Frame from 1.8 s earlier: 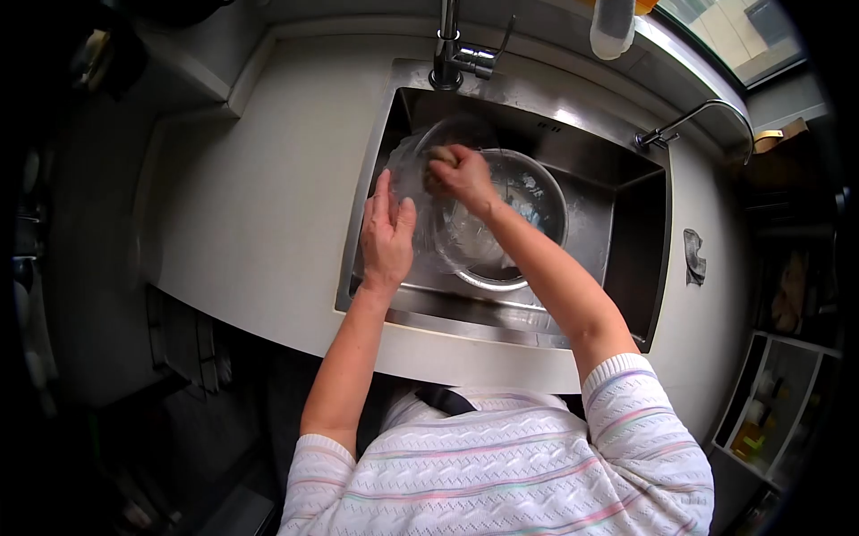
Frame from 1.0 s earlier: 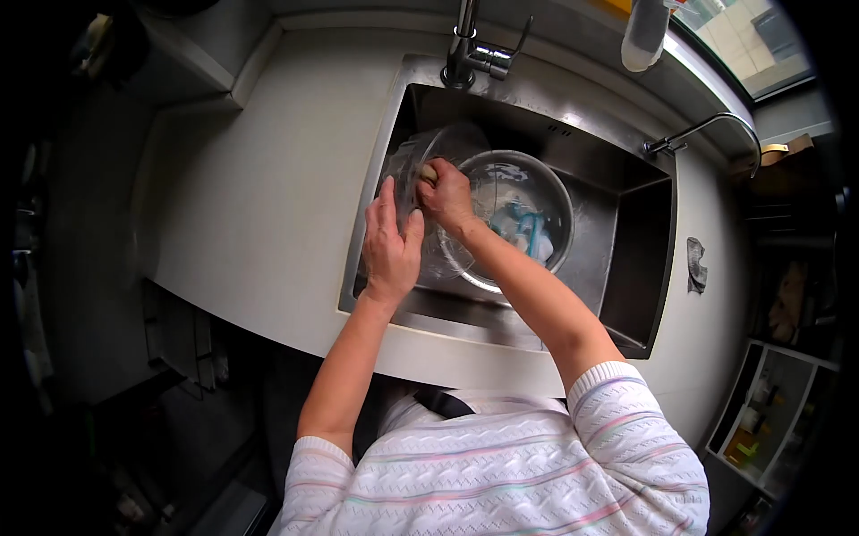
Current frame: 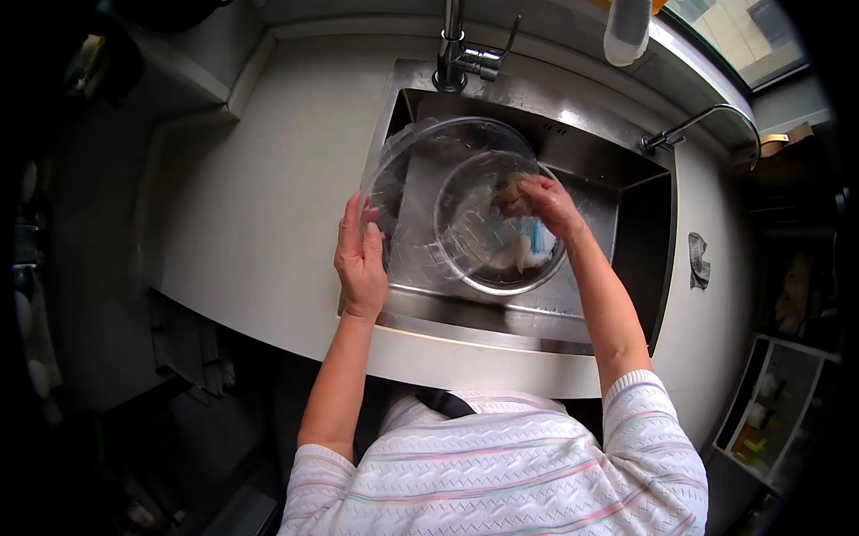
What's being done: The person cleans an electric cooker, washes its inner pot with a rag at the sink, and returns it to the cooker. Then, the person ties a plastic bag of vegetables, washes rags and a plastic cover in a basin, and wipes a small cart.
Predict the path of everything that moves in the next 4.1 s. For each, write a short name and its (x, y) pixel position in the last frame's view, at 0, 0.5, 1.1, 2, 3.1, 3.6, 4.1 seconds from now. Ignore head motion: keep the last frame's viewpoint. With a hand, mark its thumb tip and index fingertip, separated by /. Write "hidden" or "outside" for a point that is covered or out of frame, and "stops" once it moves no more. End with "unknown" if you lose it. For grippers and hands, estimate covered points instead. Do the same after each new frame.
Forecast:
clear plastic cover: (454, 204) (490, 183) (471, 191) (490, 188) (454, 172) (510, 200) (499, 163)
brown rag: (513, 196) (469, 230) (521, 191) (514, 188) (540, 198) (453, 219) (513, 235)
left hand: (373, 227)/(362, 195) (414, 224)/(407, 189) (409, 230)/(397, 198) (420, 227)/(410, 196) (386, 211)/(364, 171) (446, 223)/(482, 196) (400, 200)/(436, 162)
right hand: (522, 184)/(512, 182) (472, 207)/(460, 208) (528, 169)/(508, 172) (516, 163)/(494, 166) (543, 178)/(538, 175) (454, 216)/(453, 204) (512, 234)/(507, 232)

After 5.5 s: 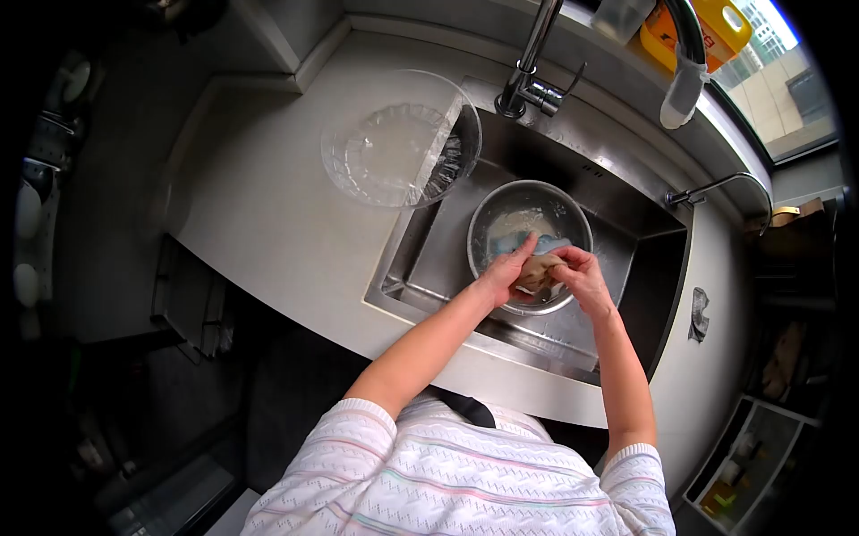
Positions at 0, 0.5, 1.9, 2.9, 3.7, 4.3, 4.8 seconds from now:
brown rag: (537, 275) hidden hidden (529, 281) (187, 295) (208, 342) (217, 314)
left hand: (540, 248)/(545, 261) (532, 300)/(531, 289) (518, 293)/(515, 290) (471, 307)/(476, 291) (183, 295)/(179, 285) (204, 333)/(204, 333) (211, 307)/(211, 305)
right hand: (547, 272)/(540, 263) (540, 291)/(524, 258) (524, 290)/(526, 277) (582, 249)/(571, 244) (204, 292)/(217, 291) (209, 276)/(214, 287) (209, 277)/(215, 288)

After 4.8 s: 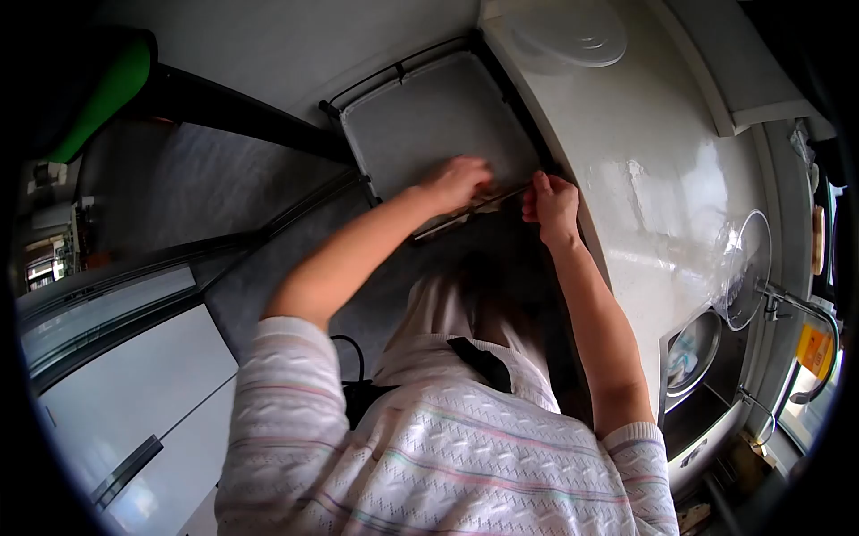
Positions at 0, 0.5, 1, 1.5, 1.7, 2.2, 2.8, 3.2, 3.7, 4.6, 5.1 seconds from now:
brown rag: (481, 202) (515, 178) (425, 122) (462, 85) (497, 136) (372, 143) (509, 117) (461, 85) (470, 76) (480, 93) (368, 119)
left hand: (475, 186)/(480, 185) (509, 163)/(513, 163) (445, 138)/(433, 113) (478, 98)/(468, 70) (498, 160)/(507, 132) (396, 160)/(387, 148) (498, 99)/(491, 97) (454, 100)/(454, 85) (467, 99)/(467, 87) (480, 114)/(476, 91) (388, 156)/(376, 132)

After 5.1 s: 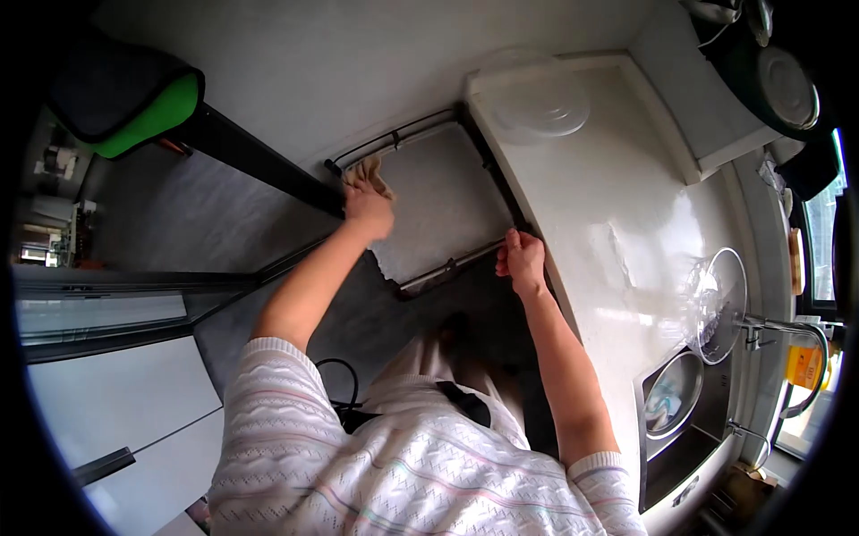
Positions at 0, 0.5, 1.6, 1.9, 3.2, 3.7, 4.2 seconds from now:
brown rag: (366, 180) (425, 210) (395, 229) (440, 156) (402, 217) (430, 251) (431, 233)
left hand: (381, 214)/(372, 192) (397, 190)/(403, 177) (344, 192)/(344, 187) stops
right hand: (512, 227)/(503, 244) (509, 227)/(503, 247) (373, 216)/(375, 209) (426, 146)/(433, 141) (398, 226)/(380, 216) (431, 262)/(428, 261) (418, 260)/(415, 256)

